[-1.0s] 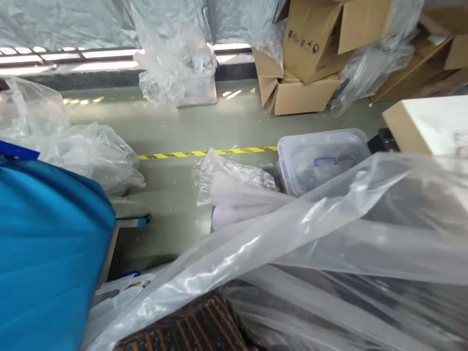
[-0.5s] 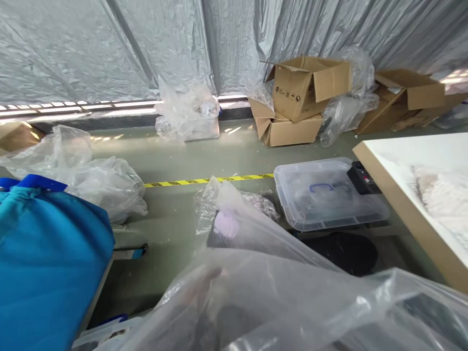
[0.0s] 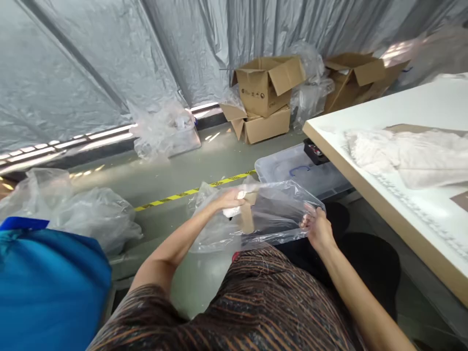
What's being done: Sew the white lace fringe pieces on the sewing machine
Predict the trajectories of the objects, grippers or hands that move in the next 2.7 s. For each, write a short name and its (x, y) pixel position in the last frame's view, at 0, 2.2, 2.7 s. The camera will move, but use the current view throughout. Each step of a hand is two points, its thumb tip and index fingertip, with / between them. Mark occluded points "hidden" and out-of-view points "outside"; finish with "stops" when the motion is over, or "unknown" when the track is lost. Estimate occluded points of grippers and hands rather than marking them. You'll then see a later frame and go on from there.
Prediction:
large clear plastic bag: (263, 214) (269, 194) (269, 194)
tan paper pattern with tab: (247, 213) outside outside
left hand: (253, 199)/(249, 196) outside/(445, 74) outside/(439, 67)

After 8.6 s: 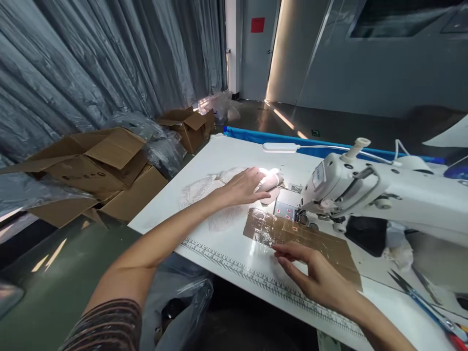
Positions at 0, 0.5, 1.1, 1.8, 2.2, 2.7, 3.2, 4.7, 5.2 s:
tan notched paper pattern: (271, 181) (253, 136) (281, 222) (297, 233) (311, 264) (324, 280) (317, 242) (343, 297) (327, 284)
small white lace bundle: (263, 187) (245, 161) (257, 238) (254, 238) (244, 186) (261, 209) stops
pale rubber bands: hidden (246, 133) (277, 207) (280, 225) (281, 236) (283, 238) hidden hidden hidden
left hand: (269, 198)/(264, 187) (244, 135)/(242, 141) (267, 206)/(267, 209) (257, 232)/(265, 229) (252, 197)/(249, 190) (316, 245)/(317, 227) (312, 228)/(298, 219) (326, 296)/(333, 284) (303, 286)/(313, 270)
right hand: (281, 263)/(271, 253) (291, 256)/(281, 250) (282, 230)/(280, 209) (316, 249)/(303, 221) (335, 275)/(324, 247) (365, 306)/(347, 275) (342, 244)/(328, 243) (307, 308)/(300, 286) (352, 290)/(352, 272)

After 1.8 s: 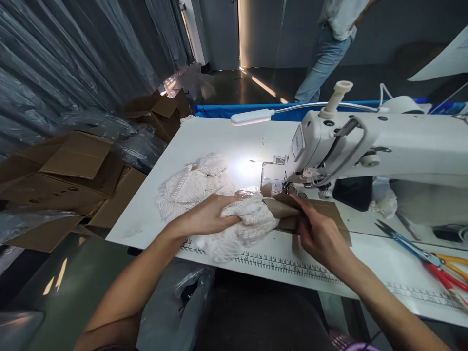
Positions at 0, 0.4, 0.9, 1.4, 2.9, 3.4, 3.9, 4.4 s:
large clear plastic bag: (178, 307) (178, 307) (178, 307) (178, 307) (178, 307) (178, 307) (157, 347) (174, 320)
tan notched paper pattern: (284, 210) (301, 235) (313, 253) (305, 213) (333, 261) (318, 250) (253, 286) (199, 317)
small white lace bundle: (241, 224) (222, 172) (248, 192) stops
pale rubber bands: (268, 203) (271, 213) (272, 217) hidden hidden hidden (273, 219) (273, 219)
left hand: (241, 219)/(250, 213) (230, 183)/(227, 175) (301, 222)/(302, 201) (297, 203)/(284, 194) (317, 265)/(323, 251) (295, 259)/(304, 242) (152, 332)/(153, 336) (194, 342)/(189, 340)
right hand: (304, 222)/(288, 196) (325, 241)/(312, 217) (353, 269)/(334, 245) (329, 211)/(315, 212) (300, 278)/(293, 258) (342, 250)/(340, 233) unknown

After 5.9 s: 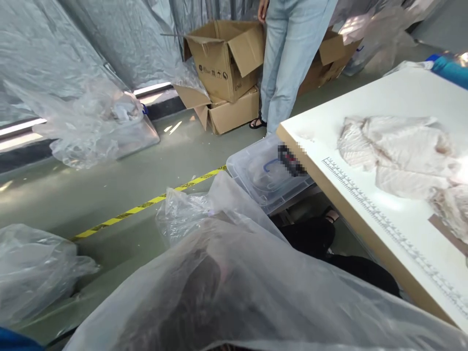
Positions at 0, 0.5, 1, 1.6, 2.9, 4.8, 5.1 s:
large clear plastic bag: hidden hidden (255, 220) (357, 205) stops

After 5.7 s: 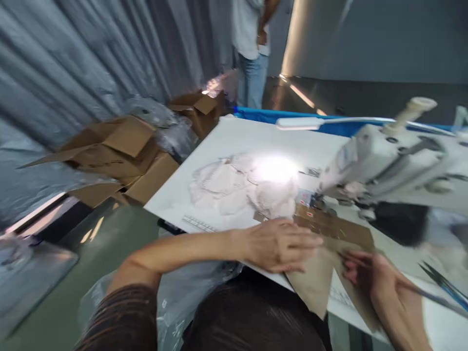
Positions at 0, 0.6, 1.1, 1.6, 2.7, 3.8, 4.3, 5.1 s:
tan notched paper pattern: (329, 273) (319, 276) (317, 266) (316, 268) (308, 262) (314, 265) (323, 271) (291, 251)
slim gray marking pen: hidden (364, 250) (375, 280) (397, 283) (412, 295) (436, 306) (427, 280) (427, 280)
left hand: (303, 254)/(312, 240) (308, 280)/(323, 266) (308, 273)/(314, 266) (307, 273)/(314, 264) (358, 319)/(354, 302) (359, 318)/(359, 301) (359, 311)/(358, 317) (261, 239)/(260, 240)

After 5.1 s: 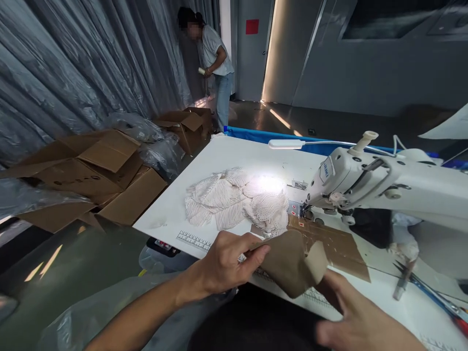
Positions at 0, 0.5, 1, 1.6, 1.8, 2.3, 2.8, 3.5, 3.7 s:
tan notched paper pattern: (291, 261) (313, 296) (282, 207) (274, 208) (278, 206) (277, 206) (282, 197) (284, 193) (286, 187)
small white lace bundle: (267, 209) (270, 211) (247, 163) (256, 162) stops
pile of white lace pieces: (216, 198) (216, 198) (213, 175) (221, 179) stops
left hand: (266, 250)/(266, 250) (277, 223)/(283, 196) (266, 169)/(264, 159) (292, 209)/(290, 208) (300, 208)/(299, 206) (297, 206)/(296, 211) (294, 204)/(290, 208) (295, 198)/(293, 202) (300, 202)/(297, 203)
right hand: (315, 327)/(293, 274) (353, 313)/(328, 299) (302, 236)/(285, 218) (292, 246)/(285, 228) (299, 241)/(291, 229) (307, 237)/(293, 226) (304, 232)/(296, 222) (306, 229)/(298, 220) (307, 230)/(299, 218)

